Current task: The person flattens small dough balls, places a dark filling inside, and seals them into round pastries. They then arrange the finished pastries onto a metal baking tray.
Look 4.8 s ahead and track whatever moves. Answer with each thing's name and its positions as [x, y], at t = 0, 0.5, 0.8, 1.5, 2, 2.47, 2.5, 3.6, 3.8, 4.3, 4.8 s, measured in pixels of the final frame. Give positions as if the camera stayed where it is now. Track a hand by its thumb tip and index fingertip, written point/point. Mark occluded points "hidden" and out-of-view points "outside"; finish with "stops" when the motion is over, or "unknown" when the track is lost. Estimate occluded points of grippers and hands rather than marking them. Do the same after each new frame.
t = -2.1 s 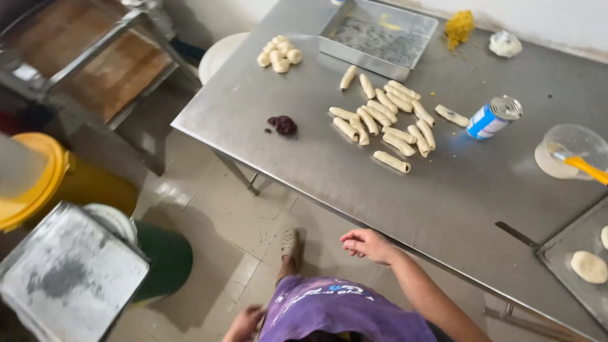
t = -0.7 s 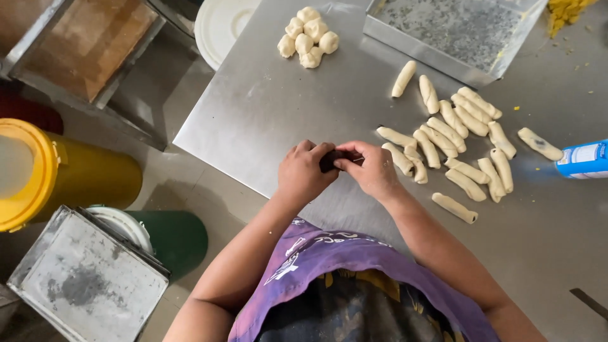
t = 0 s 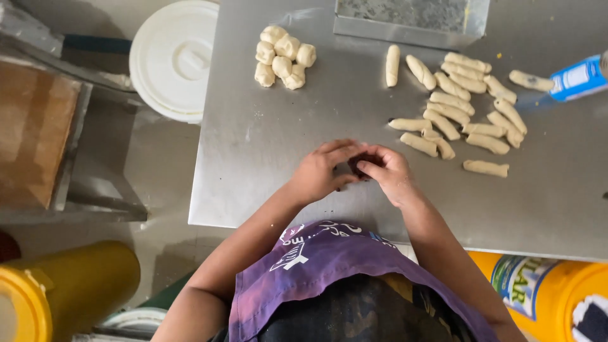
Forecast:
lump of dark filling: [353, 167] [328, 158] [325, 162] [322, 171] stops
round dough piece: [265, 75] [265, 75] [265, 75] [275, 83] [329, 159] [403, 171] [411, 176] [454, 212] [456, 216] [456, 215] [452, 209]
left hand: [359, 180]/[360, 148] [351, 159]/[350, 140] [337, 151]/[333, 143] [281, 96]/[275, 90] [346, 168]/[346, 158] [405, 191]/[404, 165] [408, 191]/[408, 167] [442, 219]/[439, 216] [436, 218]/[435, 216] [452, 218]/[449, 219] [445, 212]/[442, 216]
right hand: [358, 164]/[358, 153] [378, 155]/[367, 156] [381, 148]/[370, 158] [375, 172]/[377, 155] [342, 172]/[349, 151] [406, 194]/[420, 161] [412, 198]/[428, 159] [450, 215]/[453, 204] [464, 222]/[453, 198] [451, 219]/[454, 214] [448, 218]/[449, 212]

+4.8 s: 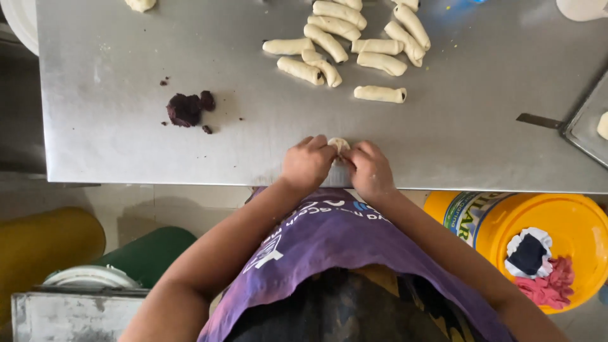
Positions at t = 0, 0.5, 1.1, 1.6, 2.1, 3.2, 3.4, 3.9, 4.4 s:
lump of dark filling: [185, 110] [185, 110] [185, 110] [185, 110] [185, 110] [185, 110] [185, 110] [205, 114] [209, 112]
round dough piece: [338, 148] hidden hidden [348, 160] [333, 126] [330, 133] stops
round dough piece: [141, 4] [141, 4] [141, 4] [141, 4] outside [50, 62] [75, 80] [86, 122] [105, 182]
round dough piece: outside outside outside outside outside [321, 141] [182, 58] stops
left hand: [334, 152]/[330, 156] [395, 142]/[381, 97] [397, 158]/[391, 102] [372, 106]/[347, 64] [161, 20]/outside [62, 60]/[61, 53] [87, 74]/[95, 71] [102, 118]/[109, 110] [116, 176]/[116, 170]
right hand: [343, 159]/[343, 152] [411, 151]/[420, 135] [411, 154]/[421, 139] [342, 159]/[356, 146] [300, 155]/[313, 140] [247, 196]/[267, 165] [190, 114]/[223, 75] [228, 117]/[214, 104] [221, 96]/[222, 92]

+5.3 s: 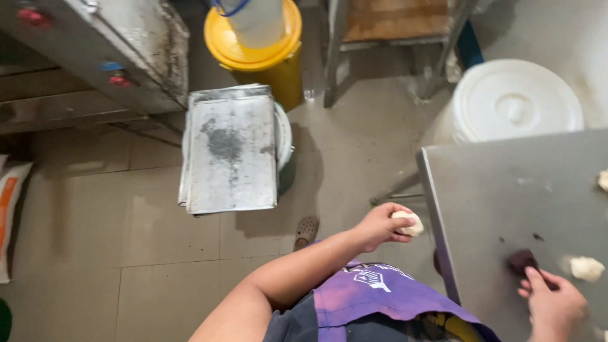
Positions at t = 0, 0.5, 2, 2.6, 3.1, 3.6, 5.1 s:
lump of dark filling: [521, 261] [537, 254] stops
round dough piece: [407, 223] [293, 169] outside [533, 188] [543, 196] [467, 287] hidden
left hand: [414, 221]/[410, 214] [315, 176]/[317, 173] [520, 310]/[539, 278] [473, 200]/[471, 195] [478, 201]/[477, 204] [450, 251]/[453, 271] unknown
right hand: [531, 268]/[534, 271] [580, 275]/[580, 273] [515, 307]/[524, 290] [506, 222]/[511, 228] [465, 236]/[466, 234] [441, 272]/[451, 291] [478, 203]/[487, 205]

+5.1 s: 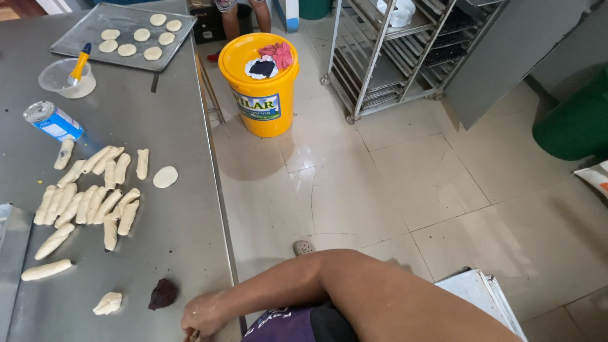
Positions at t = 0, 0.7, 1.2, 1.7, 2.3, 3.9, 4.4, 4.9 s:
round dough piece: hidden [198, 337] hidden hidden [218, 242] [123, 35] stops
right hand: [208, 336]/[196, 336] [200, 336]/[202, 337] [260, 240]/[259, 235] [241, 256]/[236, 247] [216, 223]/[203, 219] unknown

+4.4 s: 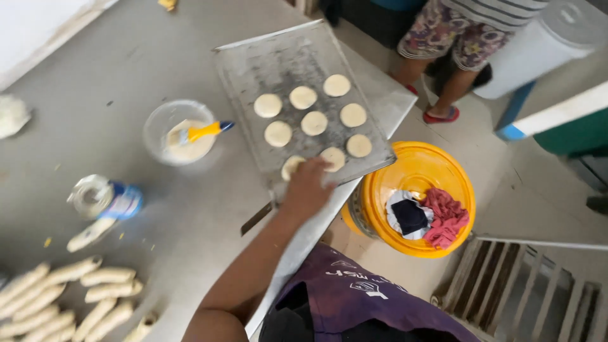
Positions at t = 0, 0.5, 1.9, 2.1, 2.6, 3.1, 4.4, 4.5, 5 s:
left hand: [332, 182]/[330, 164] outside outside outside outside outside outside outside outside

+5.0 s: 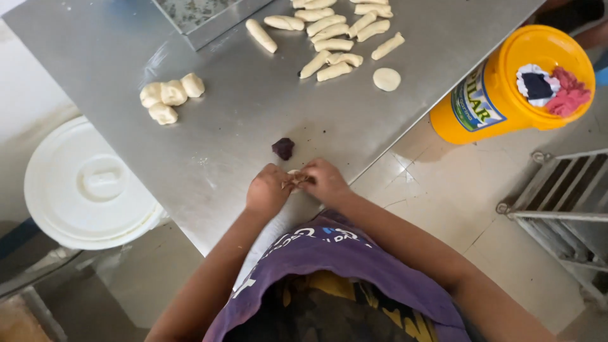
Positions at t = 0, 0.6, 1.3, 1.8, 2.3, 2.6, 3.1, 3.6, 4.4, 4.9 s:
lump of dark filling: [283, 148] [283, 148] [283, 148] [283, 148] [271, 148] [270, 152] [262, 143] stops
round dough piece: [295, 180] hidden hidden [293, 174] [254, 203] stops
round dough piece: [162, 114] [162, 114] [162, 114] [162, 114] [162, 114] [162, 114] [184, 153] [223, 162] [263, 154] [275, 163]
clump of three dough balls: [173, 92] [173, 92] [173, 92] [173, 92] [173, 92] [173, 92] [176, 111] [181, 116] stops
left hand: [292, 188]/[290, 177] [242, 181]/[229, 175] [219, 193]/[198, 183] [296, 181]/[281, 170] [236, 197]/[222, 192] [182, 135]/[166, 124] [181, 159]/[179, 155] [225, 157]/[216, 149] [254, 149]/[267, 147] [278, 161]/[279, 153]
right hand: [301, 179]/[303, 171] [255, 176]/[249, 161] [256, 217]/[226, 180] [286, 114]/[277, 104] [277, 158]/[269, 140] [285, 150]/[272, 146] [301, 134]/[296, 125] [284, 151]/[275, 130] [276, 168]/[268, 145] [302, 153]/[297, 137]

